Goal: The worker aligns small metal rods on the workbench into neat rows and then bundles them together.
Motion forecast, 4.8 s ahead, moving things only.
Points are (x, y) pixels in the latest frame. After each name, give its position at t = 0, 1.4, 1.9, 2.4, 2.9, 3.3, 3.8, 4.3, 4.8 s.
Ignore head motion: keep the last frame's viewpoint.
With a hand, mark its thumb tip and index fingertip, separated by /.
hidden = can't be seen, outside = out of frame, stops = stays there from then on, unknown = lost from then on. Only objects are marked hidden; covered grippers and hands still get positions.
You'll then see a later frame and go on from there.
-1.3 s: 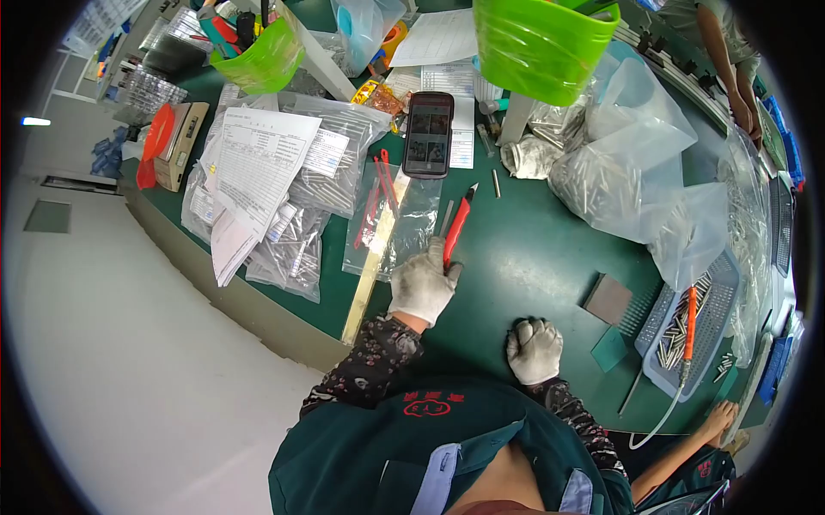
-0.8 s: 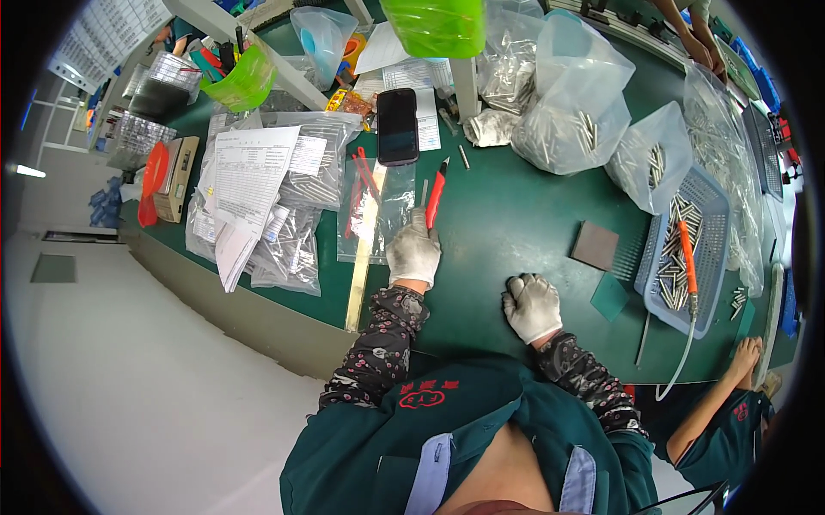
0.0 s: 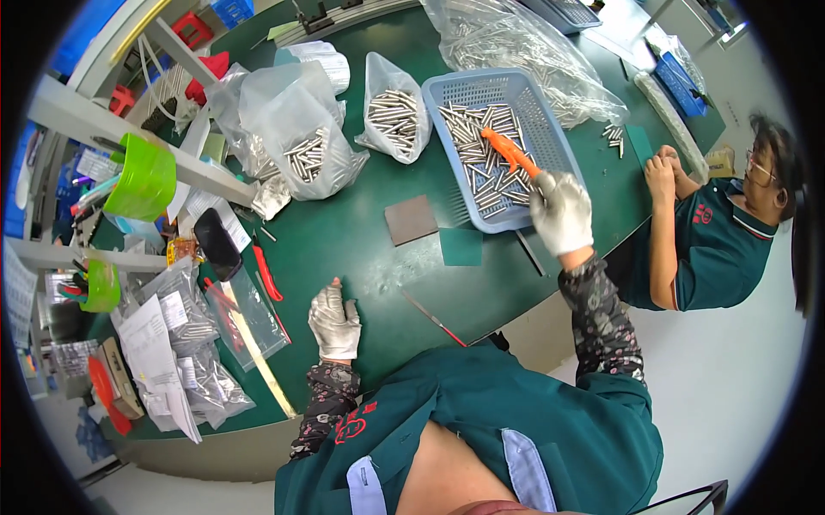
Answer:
orange air blow gun: (511, 153) (524, 141) stops
left hand: (348, 302)/(335, 279) (352, 308)/(341, 289) (356, 304)/(343, 288) (356, 306)/(345, 290) (356, 304)/(345, 287) (365, 302)/(355, 285) (363, 293)/(353, 276) (371, 283)/(360, 272) (374, 276)/(368, 270)
right hand: (537, 192)/(538, 184) (456, 142)/(465, 118) (463, 147)/(463, 119) (466, 164)/(471, 124) (459, 150)/(469, 119) (471, 153)/(475, 126) outside unknown

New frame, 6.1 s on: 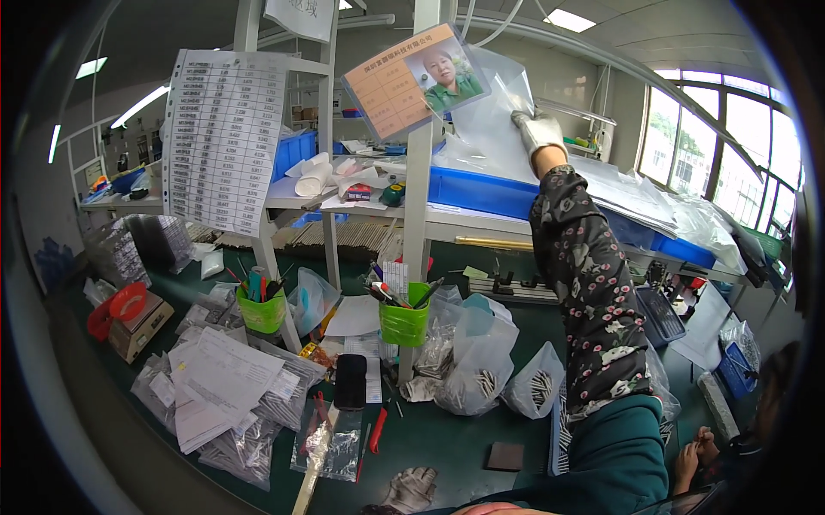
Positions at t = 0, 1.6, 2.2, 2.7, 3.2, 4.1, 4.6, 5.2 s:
empty translucent plastic bag: (492, 106) (400, 511) (409, 496) (416, 493) (417, 492) (420, 484) stops
empty translucent plastic bag: (496, 109) outside (505, 510) outside outside outside outside outside
left hand: (430, 488)/(427, 473) (358, 477)/(327, 453) outside/(413, 498) outside outside (419, 514)/(414, 510) (430, 512)/(425, 508) (443, 507)/(439, 504)
right hand: (511, 116)/(522, 118) (501, 511)/(497, 504) (553, 514)/(550, 510) outside/(571, 510) outside outside outside outside

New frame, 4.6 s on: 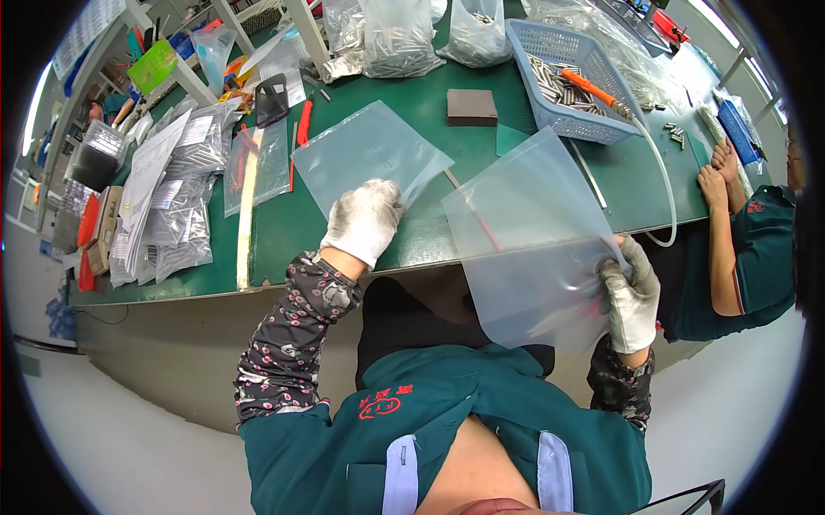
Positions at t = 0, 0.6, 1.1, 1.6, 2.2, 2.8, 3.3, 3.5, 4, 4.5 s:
empty translucent plastic bag: (369, 164) (370, 170) (371, 169) (374, 172) (383, 161) (391, 172) (389, 185) (375, 188) (367, 192) (369, 212)
empty translucent plastic bag: (534, 242) (541, 239) (533, 241) (527, 247) (491, 258) (468, 266) (446, 257) (454, 255) (438, 245) (384, 222)
left hand: (399, 209)/(390, 204) (414, 198)/(414, 203) (416, 204)/(413, 214) (414, 221)/(411, 214) (433, 199)/(431, 189) (449, 231)/(451, 223) (444, 244)/(448, 234) (438, 241)/(442, 230) (437, 234)/(439, 219) (436, 261)/(439, 238)
right hand: (605, 265)/(606, 238) (619, 267)/(627, 236) (609, 271)/(616, 238) (600, 269)/(603, 238) (550, 257)/(544, 234) (508, 231)/(499, 227) (489, 223)/(490, 216) (505, 214)/(519, 199) (421, 273)/(406, 239) (380, 252)/(361, 216)

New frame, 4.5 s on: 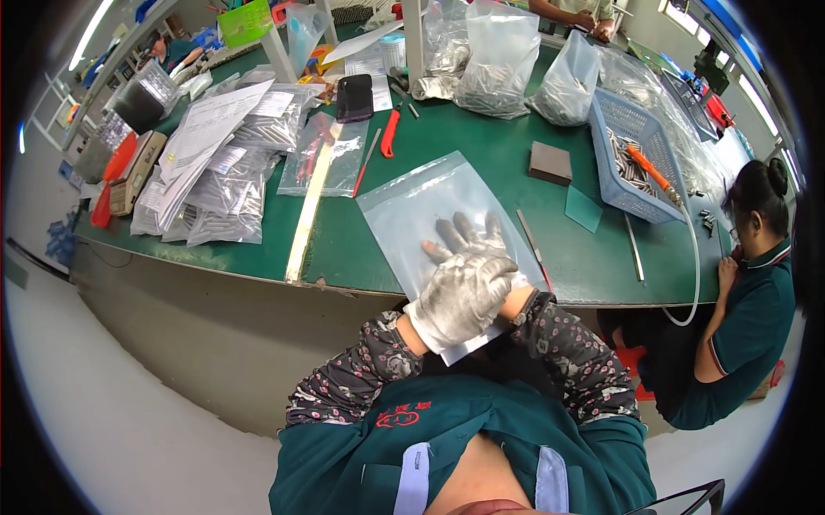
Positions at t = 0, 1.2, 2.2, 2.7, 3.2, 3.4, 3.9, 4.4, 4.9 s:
empty translucent plastic bag: (441, 238) (476, 238) (463, 240) (468, 237) (468, 238) (481, 235) (482, 213) (496, 211) (451, 121)
empty translucent plastic bag: (449, 251) (479, 247) (464, 244) (469, 240) (469, 241) (482, 244) (484, 217) (497, 213) (451, 124)
left hand: (499, 300)/(507, 280) (496, 265)/(497, 252) (481, 276)/(474, 271) (494, 279)/(489, 274) (483, 267)/(487, 263) (457, 239)/(457, 237) (491, 268)/(494, 257) (518, 315)/(527, 294) (475, 182)/(479, 166)
right hand: (438, 280)/(426, 239) (500, 307)/(493, 302) (487, 291)/(487, 289) (488, 294)/(493, 297) (501, 290)/(497, 290) (533, 281)/(533, 282) (522, 289)/(512, 280) (477, 274)/(475, 229) (424, 191)/(417, 170)

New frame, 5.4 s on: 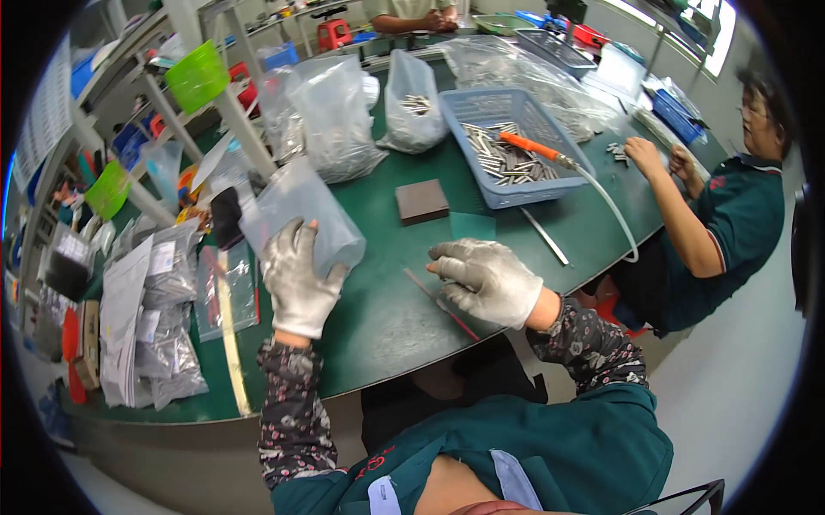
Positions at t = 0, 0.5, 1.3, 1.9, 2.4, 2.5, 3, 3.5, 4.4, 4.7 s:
handful of small metal rods: hidden hidden hidden hidden (491, 143) (489, 143) (504, 145) (432, 234) (423, 242) (423, 242)
left hand: (340, 261)/(315, 227) (437, 282)/(437, 251) (431, 293)/(436, 264) (432, 294)/(437, 265) (435, 293)/(439, 265) (432, 293)/(436, 264) (418, 278)/(419, 252) (412, 256)/(386, 221) (424, 281)/(408, 228) (423, 284)/(411, 232)
right hand: (451, 288)/(437, 267) (517, 177)/(509, 169) (486, 178)/(486, 151) (481, 174)/(482, 143) (486, 170)/(485, 151) (487, 170)/(485, 153) (494, 150)/(491, 129) (437, 255)/(420, 234) (495, 177)/(480, 168) (509, 179)/(518, 165)

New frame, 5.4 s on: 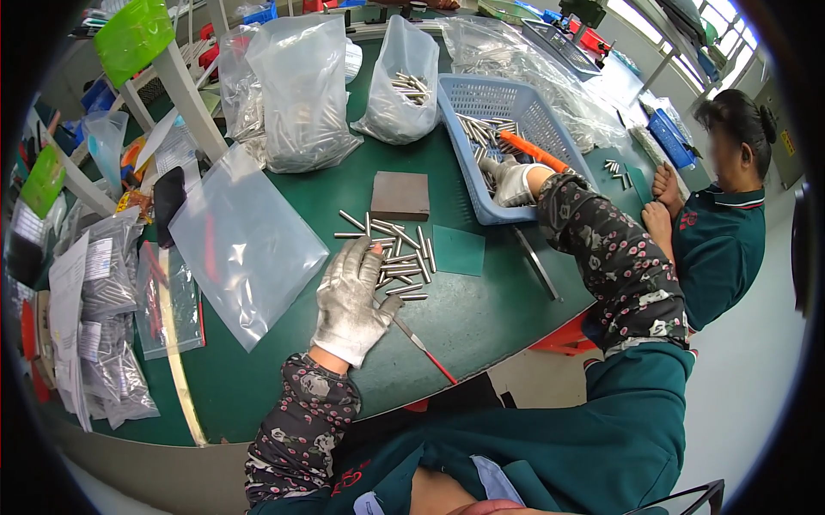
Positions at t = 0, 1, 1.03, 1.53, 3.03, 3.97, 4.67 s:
orange air blow gun: (531, 151) (531, 151) (531, 151) hidden (533, 152) (498, 307) (351, 379)
handful of small metal rods: hidden (491, 170) (491, 169) (507, 157) (408, 274) stops
left hand: (390, 302)/(379, 246) (398, 300)/(381, 250) (399, 301)/(381, 250) (397, 297)/(384, 243) (394, 288)/(368, 230) (500, 360)/(515, 294) (368, 420)/(369, 351)
right hand: (488, 219)/(478, 165) (490, 200)/(480, 177) (491, 200)/(481, 177) (504, 168)/(492, 154) (581, 188)/(597, 184) (537, 403)/(544, 395) (547, 179)/(556, 169)

